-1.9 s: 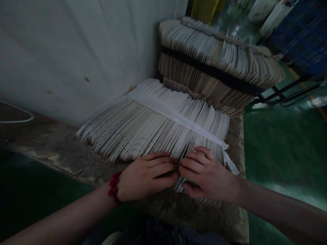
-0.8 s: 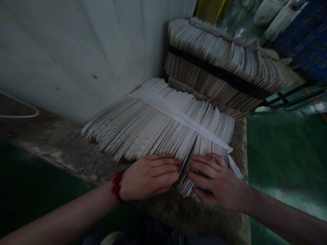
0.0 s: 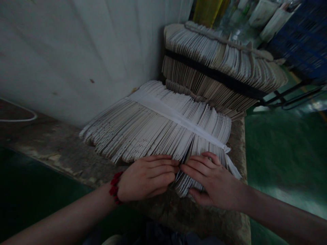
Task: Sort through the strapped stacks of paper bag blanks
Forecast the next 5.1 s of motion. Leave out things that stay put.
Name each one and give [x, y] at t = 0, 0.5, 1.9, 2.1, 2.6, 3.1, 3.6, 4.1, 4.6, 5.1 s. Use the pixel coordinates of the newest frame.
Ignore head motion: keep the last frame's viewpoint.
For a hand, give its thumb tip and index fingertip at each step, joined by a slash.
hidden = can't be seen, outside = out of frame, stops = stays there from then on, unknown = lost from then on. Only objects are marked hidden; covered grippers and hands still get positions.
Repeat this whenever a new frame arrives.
left hand: [171, 183]/[175, 180] [170, 183]/[174, 179] [166, 180]/[180, 176] [165, 179]/[181, 175] [164, 180]/[181, 175] [165, 180]/[175, 173] [165, 180]/[174, 173] [166, 183]/[174, 174] [165, 182]/[171, 177] [164, 180]/[171, 175]
right hand: [190, 191]/[181, 169] [189, 190]/[181, 175] [191, 192]/[184, 175] [192, 191]/[184, 175] [193, 186]/[184, 174] [190, 187]/[181, 169] [189, 187]/[181, 171] [187, 189]/[178, 175] [189, 190]/[178, 168] [185, 189]/[179, 172]

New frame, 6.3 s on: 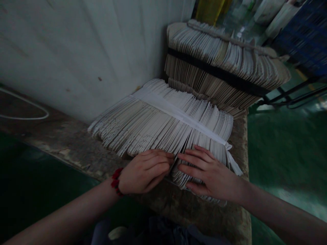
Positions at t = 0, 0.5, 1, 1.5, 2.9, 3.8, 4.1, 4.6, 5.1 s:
white-strapped stack of paper bag blanks: [171, 133] [171, 133] [170, 133] [169, 133] [163, 129] [164, 130] [164, 130] stops
left hand: [166, 171]/[170, 171] [166, 171]/[170, 171] [166, 172]/[169, 171] [165, 176]/[170, 173] [163, 171]/[163, 170] stops
right hand: [189, 184]/[180, 169] [186, 183]/[178, 163] [187, 183]/[179, 166] [183, 184]/[176, 163] [188, 176]/[175, 160] [184, 175]/[174, 162] [184, 175]/[174, 163] [180, 176]/[173, 163] [186, 173]/[175, 163]

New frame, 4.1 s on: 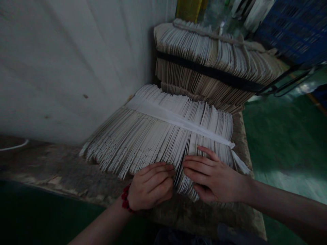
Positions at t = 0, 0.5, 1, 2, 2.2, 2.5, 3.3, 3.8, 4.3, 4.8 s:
white-strapped stack of paper bag blanks: [167, 140] [168, 140] [169, 141] [169, 141] [169, 141] [169, 142] [170, 143] stops
right hand: [195, 185]/[183, 174] [191, 187]/[181, 174] [196, 183]/[183, 174] [194, 186]/[181, 169] [194, 186]/[180, 168] [195, 186]/[179, 171] [184, 187]/[176, 171] [186, 179]/[181, 175] [190, 182]/[176, 170] [192, 181]/[178, 173]

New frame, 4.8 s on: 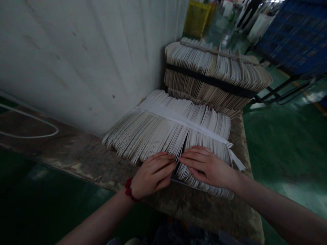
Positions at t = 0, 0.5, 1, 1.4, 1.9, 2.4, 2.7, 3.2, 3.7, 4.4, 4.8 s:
left hand: [169, 173]/[177, 166] [168, 172]/[175, 167] [169, 173]/[175, 167] [168, 173]/[174, 167] [168, 171]/[176, 167] [167, 171]/[174, 167] [166, 170]/[175, 167] [168, 170]/[179, 167] [167, 167]/[175, 160] [163, 162]/[172, 159] [164, 162]/[172, 159]
right hand: [191, 170]/[179, 162] [188, 169]/[180, 165] [178, 176]/[180, 167] [187, 175]/[182, 168] [189, 172]/[180, 166] [185, 175]/[179, 163] [188, 172]/[180, 165] [188, 172]/[180, 165] [176, 175]/[178, 165] [186, 173]/[176, 164] [184, 174]/[176, 164]

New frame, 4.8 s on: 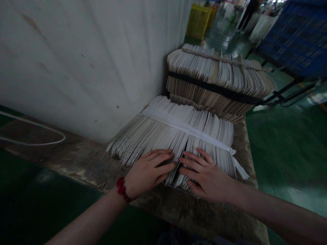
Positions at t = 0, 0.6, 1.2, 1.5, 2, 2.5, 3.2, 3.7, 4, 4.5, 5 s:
left hand: [168, 170]/[175, 167] [163, 172]/[177, 170] [164, 170]/[176, 167] [166, 171]/[175, 166] [166, 170]/[174, 166] [166, 170]/[174, 167] [167, 169]/[173, 166] [165, 166]/[172, 166] [165, 167]/[173, 167] [164, 168]/[173, 167] [160, 167]/[170, 161]

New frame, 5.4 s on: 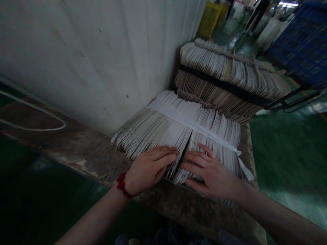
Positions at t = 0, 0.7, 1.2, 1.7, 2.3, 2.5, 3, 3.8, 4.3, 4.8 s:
left hand: [168, 163]/[179, 160] [168, 163]/[179, 160] [166, 165]/[183, 166] [166, 162]/[176, 159] [165, 164]/[181, 162] [165, 164]/[181, 163] [166, 163]/[180, 160] [168, 162]/[177, 162] stops
right hand: [188, 180]/[180, 168] [190, 179]/[181, 169] [191, 177]/[184, 162] [185, 175]/[183, 167] [192, 173]/[182, 165] stops

